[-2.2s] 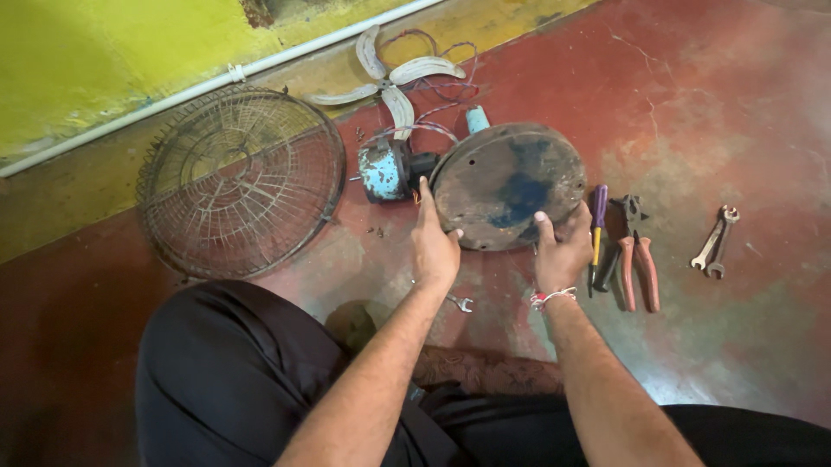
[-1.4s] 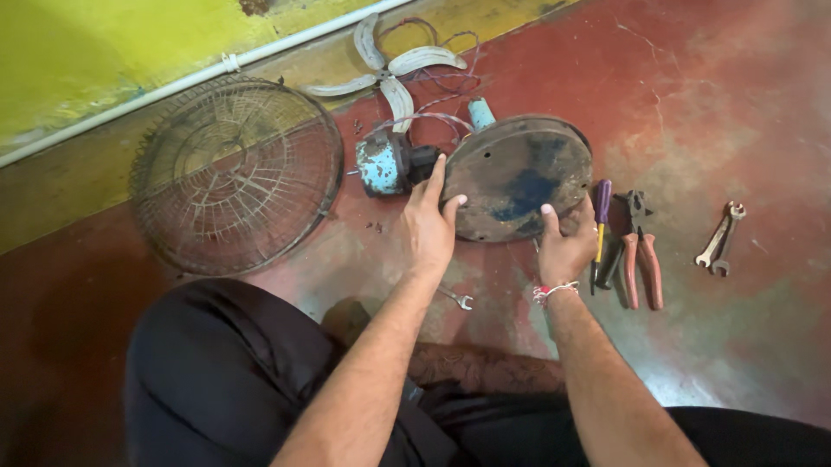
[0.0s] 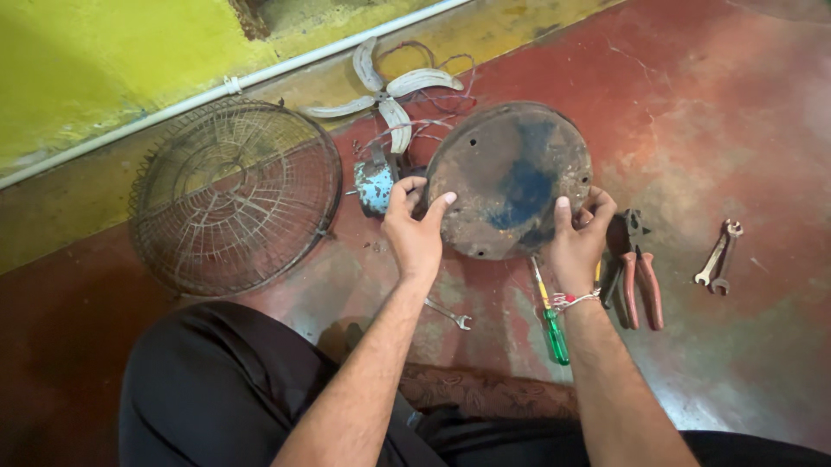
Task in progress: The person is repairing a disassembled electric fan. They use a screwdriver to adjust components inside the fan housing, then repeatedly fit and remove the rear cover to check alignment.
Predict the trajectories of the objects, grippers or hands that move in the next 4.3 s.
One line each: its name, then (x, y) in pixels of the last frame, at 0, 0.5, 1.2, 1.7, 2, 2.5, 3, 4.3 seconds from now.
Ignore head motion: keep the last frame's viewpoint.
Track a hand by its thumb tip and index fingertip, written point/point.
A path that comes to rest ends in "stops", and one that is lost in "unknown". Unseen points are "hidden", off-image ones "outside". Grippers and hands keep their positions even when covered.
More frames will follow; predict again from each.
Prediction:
round rusty metal cover plate: (508, 183) (514, 178) (518, 176) (516, 177) (515, 175) (514, 174) (488, 177) (490, 172)
round fan base housing with light blue stem: (506, 175) (511, 170) (516, 168) (515, 168) (514, 167) (512, 167) (491, 170) (495, 165)
left hand: (452, 195)/(425, 180) (446, 196)/(432, 158) (441, 195)/(435, 156) (440, 193)/(435, 156) (438, 191)/(433, 152) (437, 185)/(421, 154) (408, 189)/(401, 180) (407, 191)/(404, 187)
right hand: (563, 201)/(589, 190) (567, 200)/(589, 184) (572, 207)/(596, 178) (571, 202)/(597, 170) (571, 199)/(593, 169) (575, 199)/(567, 190) (556, 196)/(558, 184) (561, 185)/(584, 167)

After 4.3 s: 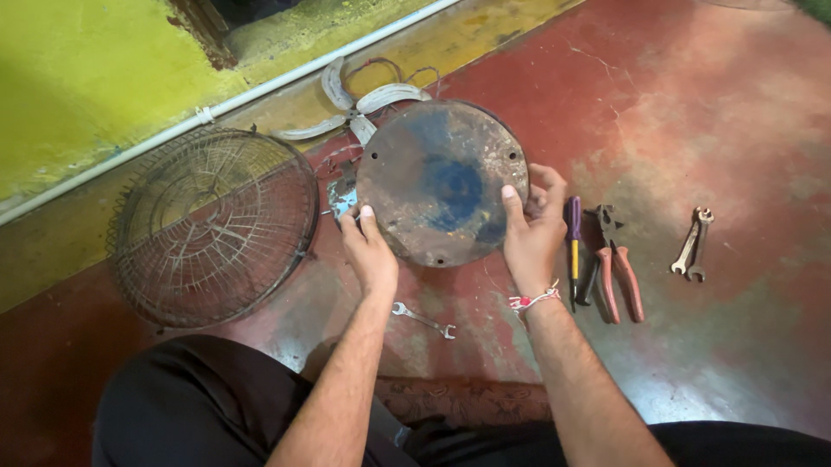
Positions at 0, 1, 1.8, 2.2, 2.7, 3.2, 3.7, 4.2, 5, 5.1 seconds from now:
round rusty metal cover plate: (443, 184) (438, 195) (427, 201) (429, 202) (437, 214) (436, 215) (434, 224) (432, 218) stops
round fan base housing with light blue stem: (443, 178) (432, 186) (425, 191) (427, 193) (437, 201) (436, 207) (430, 196) (430, 196) (423, 215) (423, 214)
left hand: (364, 209)/(363, 205) (363, 221)/(364, 217) (358, 230)/(363, 225) (363, 228)/(365, 225) (375, 236)/(376, 230) (388, 240)/(366, 224) (396, 246)/(371, 240) (390, 238)/(371, 238) stops
right hand: (510, 192)/(532, 172) (500, 203)/(520, 170) (490, 212)/(500, 173) (493, 211)/(504, 175) (498, 220)/(509, 188) (496, 221)/(506, 196) (498, 223)/(506, 208) (495, 204)/(502, 193) (488, 204)/(496, 192) (491, 204)/(503, 189)

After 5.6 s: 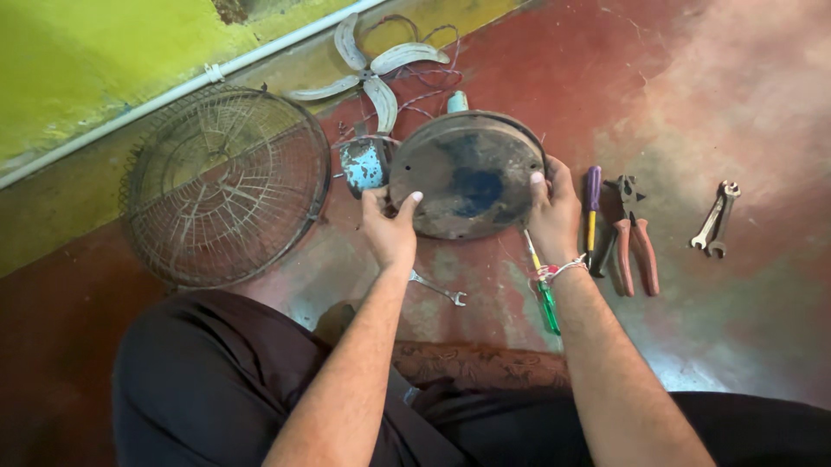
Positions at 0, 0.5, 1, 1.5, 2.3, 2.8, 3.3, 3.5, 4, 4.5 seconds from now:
round rusty metal cover plate: (466, 180) (475, 177) (470, 163) (474, 160) (478, 162) (477, 167) (478, 163) (477, 163) (479, 171) (480, 179)
round fan base housing with light blue stem: (466, 166) (476, 156) (479, 142) (476, 137) (435, 144) (426, 149) (457, 138) (473, 137) (460, 149) (438, 158)
left hand: (417, 194)/(394, 192) (428, 190)/(400, 181) (412, 167)/(389, 164) (415, 161)/(391, 152) (419, 163)/(391, 147) (422, 170)/(394, 147) (423, 169)/(398, 148) (421, 170)/(397, 150) (429, 176)/(403, 157) (427, 187)/(402, 157)
right hand: (535, 173)/(541, 157) (546, 169)/(551, 144) (551, 159)/(549, 134) (554, 156)/(553, 131) (561, 163)/(548, 148) (554, 166)/(547, 147) (555, 160)/(549, 143) (556, 158)/(553, 140) (554, 168)/(550, 149) (548, 179)/(542, 159)

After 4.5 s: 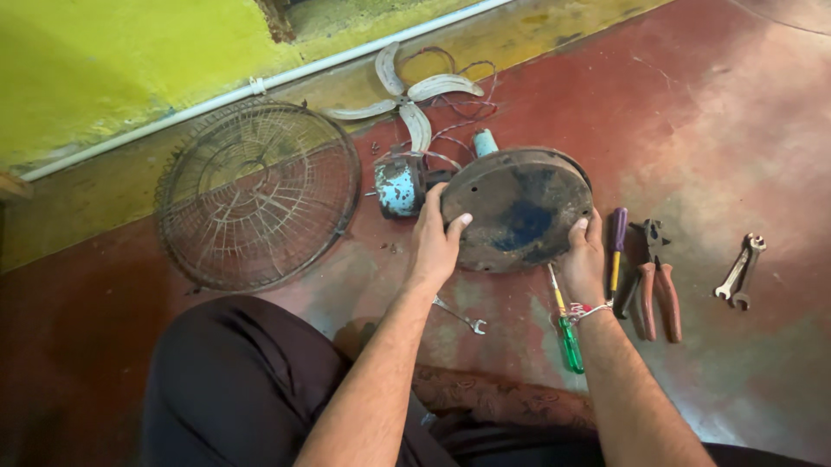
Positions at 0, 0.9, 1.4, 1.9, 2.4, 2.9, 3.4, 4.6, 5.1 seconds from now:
round fan base housing with light blue stem: (515, 197) (512, 204) (504, 198) (503, 196) (499, 192) (508, 193) (510, 198) stops
left hand: (466, 215)/(445, 185) (460, 226)/(439, 200) (456, 221)/(434, 195) (471, 217)/(445, 186) (469, 218)/(444, 184) (472, 214)/(445, 177) (470, 221)/(449, 187) stops
right hand: (581, 217)/(576, 197) (581, 225)/(576, 207) (500, 258)/(509, 259) (397, 284)/(396, 271) (370, 249)/(369, 244) (463, 270)/(465, 267) (481, 210)/(489, 201) (469, 196)/(478, 195) (471, 198)/(478, 197)

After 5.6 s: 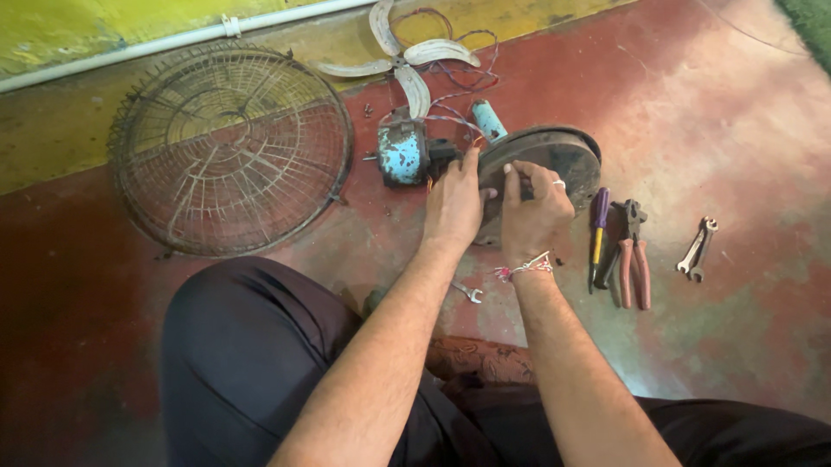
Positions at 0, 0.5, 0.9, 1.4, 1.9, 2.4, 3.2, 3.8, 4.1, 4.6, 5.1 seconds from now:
round rusty metal cover plate: (535, 189) (523, 190) (520, 187) (521, 188) (535, 185) (533, 186) (536, 184) (539, 189) (541, 184) (533, 186) (549, 175)
left hand: (491, 192)/(473, 147) (486, 196)/(451, 176) (500, 206)/(473, 211) (500, 202)/(443, 199) (498, 192)/(488, 155) (487, 190)/(480, 158) (485, 194)/(482, 160) (498, 184)/(470, 158) (488, 179)/(471, 147) (491, 177)/(477, 152) (508, 156)/(488, 147)
right hand: (511, 170)/(517, 168) (500, 174)/(536, 141) (498, 174)/(556, 137) (511, 170)/(557, 138) (512, 169)/(518, 165) (503, 170)/(511, 168) (507, 169)/(513, 167) (595, 220)/(581, 224) (586, 213)/(576, 220) (600, 210)/(589, 219) (615, 194)/(608, 204)

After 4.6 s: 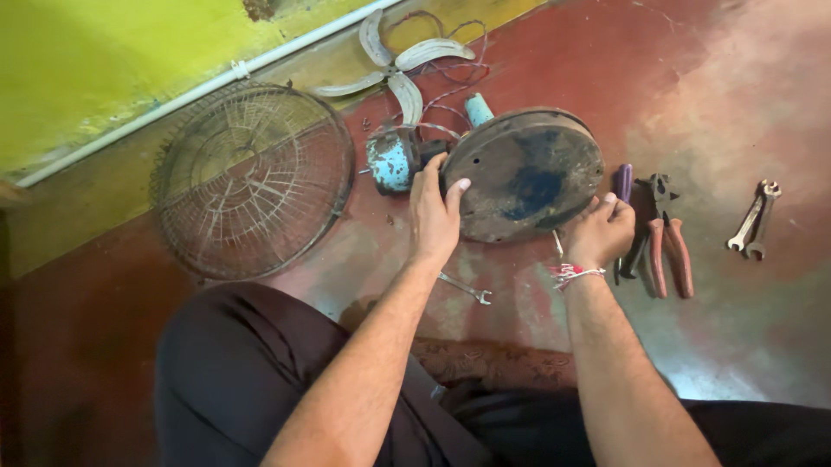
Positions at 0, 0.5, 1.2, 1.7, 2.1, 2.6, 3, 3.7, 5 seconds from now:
round rusty metal cover plate: (522, 180) (535, 167) (532, 166) (532, 166) (534, 164) (543, 163) stops
round fan base housing with light blue stem: (518, 166) (531, 156) (527, 154) (528, 154) (528, 152) (537, 151) stops
left hand: (463, 181)/(445, 158) (477, 157)/(457, 151) (483, 172)/(461, 138) (485, 168)/(464, 138) (495, 162)/(470, 139) (507, 154)/(494, 106) (528, 141)/(521, 96) (541, 134)/(519, 109) (524, 137)/(522, 102)
right hand: (613, 193)/(603, 205) (624, 174)/(619, 186) (602, 170)/(598, 178) (594, 168)/(590, 176) (592, 169)/(587, 177) (597, 166)/(594, 177) (600, 166)/(598, 178) (597, 170)/(597, 182) (600, 156)/(599, 169)

